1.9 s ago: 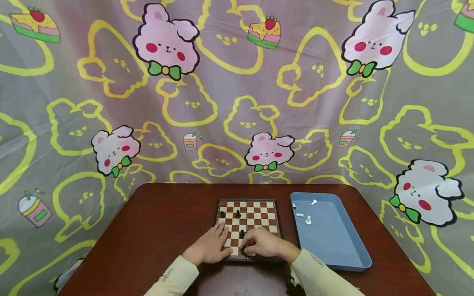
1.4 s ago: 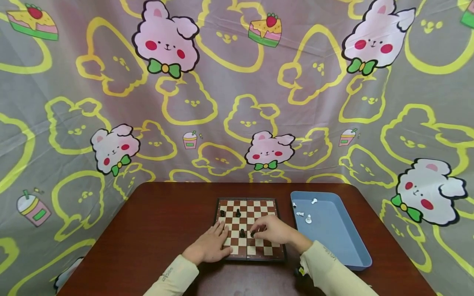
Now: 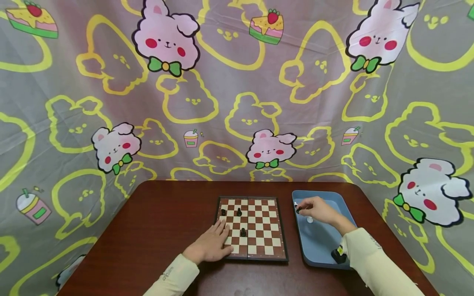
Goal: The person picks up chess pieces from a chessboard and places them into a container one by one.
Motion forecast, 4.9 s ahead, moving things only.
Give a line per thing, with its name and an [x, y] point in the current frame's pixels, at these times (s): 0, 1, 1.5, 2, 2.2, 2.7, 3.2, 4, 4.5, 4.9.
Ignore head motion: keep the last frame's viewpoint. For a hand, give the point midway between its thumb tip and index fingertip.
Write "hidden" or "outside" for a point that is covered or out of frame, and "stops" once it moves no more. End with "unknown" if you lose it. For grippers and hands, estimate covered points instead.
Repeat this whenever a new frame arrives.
black chess piece: [298, 209] [313, 209] [314, 204] stops
right hand: [297, 211] [312, 211] [315, 211] [305, 209] [299, 208] [281, 216] [262, 227] [245, 234] [241, 235] [241, 231]

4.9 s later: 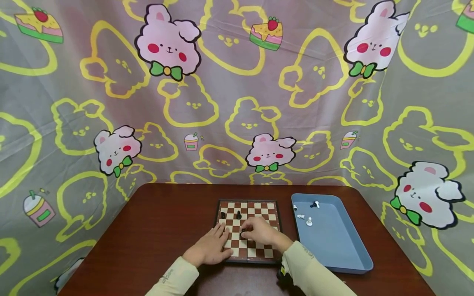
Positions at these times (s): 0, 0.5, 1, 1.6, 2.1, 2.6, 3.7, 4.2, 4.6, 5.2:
black chess piece: [243, 234] [250, 228] [267, 218] [292, 205] [306, 203] [316, 204] [300, 205] stops
right hand: [240, 233] [248, 226] [265, 219] [289, 206] [305, 203] [315, 205] [323, 209] [306, 207] [289, 207] [262, 213]

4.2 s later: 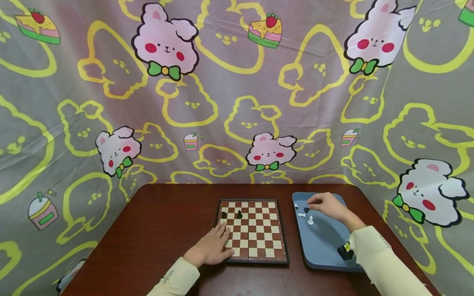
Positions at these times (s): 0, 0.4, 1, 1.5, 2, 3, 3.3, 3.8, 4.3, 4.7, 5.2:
black chess piece: [240, 215] [240, 215] [240, 215] [240, 215] [240, 215] [240, 212] [241, 212] [244, 210] [252, 207] [259, 203] [272, 202]
right hand: [307, 206] [289, 206] [262, 212] [248, 215] [242, 213] [237, 214] [238, 215] [243, 211] [250, 209] [258, 207] [271, 204]

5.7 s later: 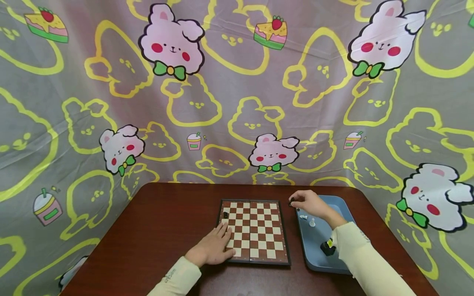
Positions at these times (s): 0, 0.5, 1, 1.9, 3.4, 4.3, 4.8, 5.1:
black chess piece: [291, 202] [306, 203] [317, 206] [306, 205] stops
right hand: [290, 203] [306, 205] [318, 208] [325, 213] [291, 209] [257, 209] [241, 211] [236, 212]

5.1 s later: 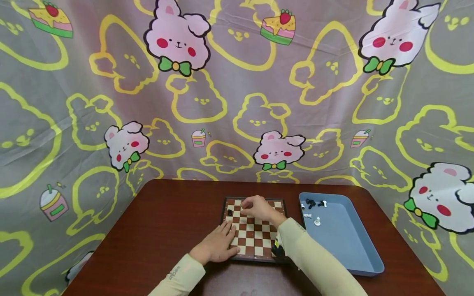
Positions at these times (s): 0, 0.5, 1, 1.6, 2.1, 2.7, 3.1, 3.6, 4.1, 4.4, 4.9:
black chess piece: [230, 213] [230, 213] [230, 213] [230, 212] [234, 210] [246, 207] [255, 204] [269, 201] [288, 199] [300, 200] [313, 202]
right hand: [240, 210] [235, 212] [230, 211] [228, 212] [231, 213] [244, 208] [253, 204] [268, 202] [287, 199] [298, 199] [313, 201]

